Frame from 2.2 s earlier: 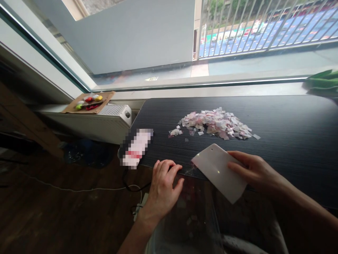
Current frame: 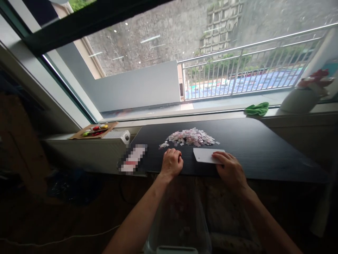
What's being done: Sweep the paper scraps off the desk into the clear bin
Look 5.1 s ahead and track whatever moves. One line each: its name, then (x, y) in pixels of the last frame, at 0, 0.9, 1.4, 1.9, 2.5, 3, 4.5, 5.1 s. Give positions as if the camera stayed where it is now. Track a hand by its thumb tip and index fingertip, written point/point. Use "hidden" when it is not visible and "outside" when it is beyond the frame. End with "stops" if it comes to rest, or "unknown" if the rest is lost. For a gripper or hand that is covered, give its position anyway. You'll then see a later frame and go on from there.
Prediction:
white plastic scraper card: (209, 156) (227, 142) (225, 147) (225, 149) (225, 151) (222, 159) (205, 157) (195, 163)
left hand: (179, 159)/(181, 159) (177, 158)/(180, 159) (177, 158)/(180, 159) (178, 158)/(180, 159) (193, 159)/(197, 159) (182, 159)/(186, 159) (169, 154)/(174, 153) (168, 158)/(171, 157)
right hand: (219, 163)/(210, 157) (238, 145)/(234, 144) (235, 145)/(238, 150) (236, 145)/(240, 152) (234, 147)/(238, 154) (233, 164)/(231, 163) (211, 158)/(213, 160) (204, 161)/(206, 163)

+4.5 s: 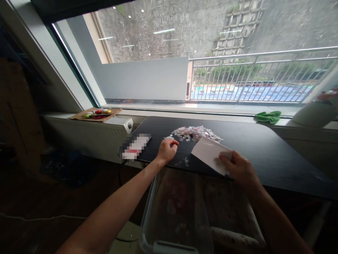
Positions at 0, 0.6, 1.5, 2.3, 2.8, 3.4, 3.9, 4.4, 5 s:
white plastic scraper card: (212, 155) (200, 159) (203, 161) (198, 161) (201, 156) (228, 151) (239, 152) (247, 157) (238, 153)
right hand: (218, 156)/(219, 159) (210, 158)/(212, 160) (212, 160)/(214, 162) (205, 160)/(208, 161) (211, 156)/(213, 157) (240, 153)/(240, 154) (249, 153)/(249, 156) (256, 157)/(255, 159) (249, 155)/(247, 155)

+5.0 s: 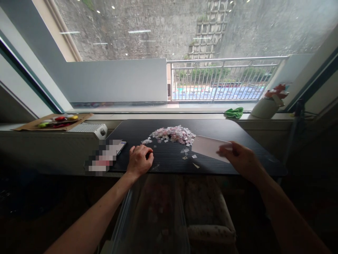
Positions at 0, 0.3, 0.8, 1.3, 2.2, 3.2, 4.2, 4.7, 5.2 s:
white plastic scraper card: (211, 148) (211, 151) (215, 155) (214, 158) (204, 150) (216, 149) (207, 149) (202, 150) (224, 155)
right hand: (219, 149)/(218, 149) (219, 151)/(219, 152) (223, 153)/(223, 155) (220, 156)/(220, 157) (212, 150)/(215, 151) (220, 146)/(226, 150) unknown

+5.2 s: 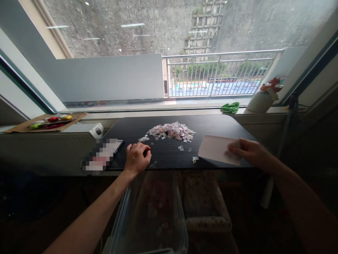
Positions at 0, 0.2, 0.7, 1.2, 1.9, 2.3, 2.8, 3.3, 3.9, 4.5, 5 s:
white plastic scraper card: (220, 150) (214, 152) (207, 152) (210, 154) (183, 149) (177, 150) (181, 161) (177, 155) (182, 155) (175, 145) (175, 148)
right hand: (226, 149)/(229, 150) (221, 150)/(221, 151) (212, 150)/(211, 151) (217, 149)/(216, 149) (191, 148)/(193, 152) (183, 150)/(185, 153) (188, 158)/(189, 159) (182, 153)/(183, 151) (187, 152)/(188, 151) (180, 144)/(182, 143) (177, 147)/(181, 146)

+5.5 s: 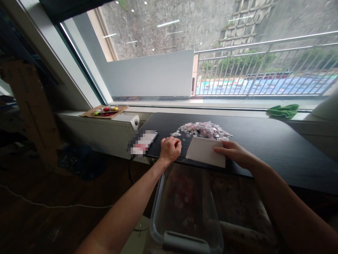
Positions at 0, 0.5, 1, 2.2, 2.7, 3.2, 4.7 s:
white plastic scraper card: (205, 152) (204, 155) (197, 142) (238, 135) (243, 143) (236, 144) (257, 158)
left hand: (178, 143)/(181, 145) (178, 142)/(181, 145) (170, 134)/(177, 139) (179, 140)/(181, 143) (183, 147)/(183, 147) (183, 146)/(183, 147) (221, 166)/(224, 160)
right hand: (211, 150)/(212, 149) (210, 154)/(212, 154) (203, 142)/(206, 141) (248, 135)/(247, 136) (252, 144)/(253, 146) (247, 145)/(245, 146) (270, 159)/(269, 161)

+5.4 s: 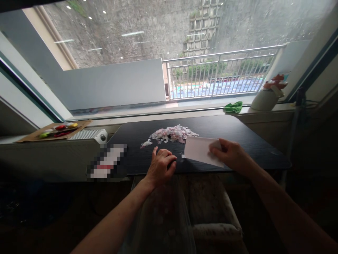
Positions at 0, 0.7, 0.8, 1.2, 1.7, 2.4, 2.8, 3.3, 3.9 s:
white plastic scraper card: (203, 151) (222, 148) (220, 149) (210, 152) (213, 156) (202, 145) (183, 153) (188, 167) (183, 162)
left hand: (174, 161)/(177, 160) (177, 164)/(180, 156) (176, 163)/(179, 155) (176, 162)/(178, 155) (176, 162)/(179, 155) (173, 161)/(177, 154) (162, 149)/(167, 145) (151, 153)/(153, 149) (150, 153)/(153, 150)
right hand: (210, 149)/(215, 153) (231, 148)/(231, 150) unknown

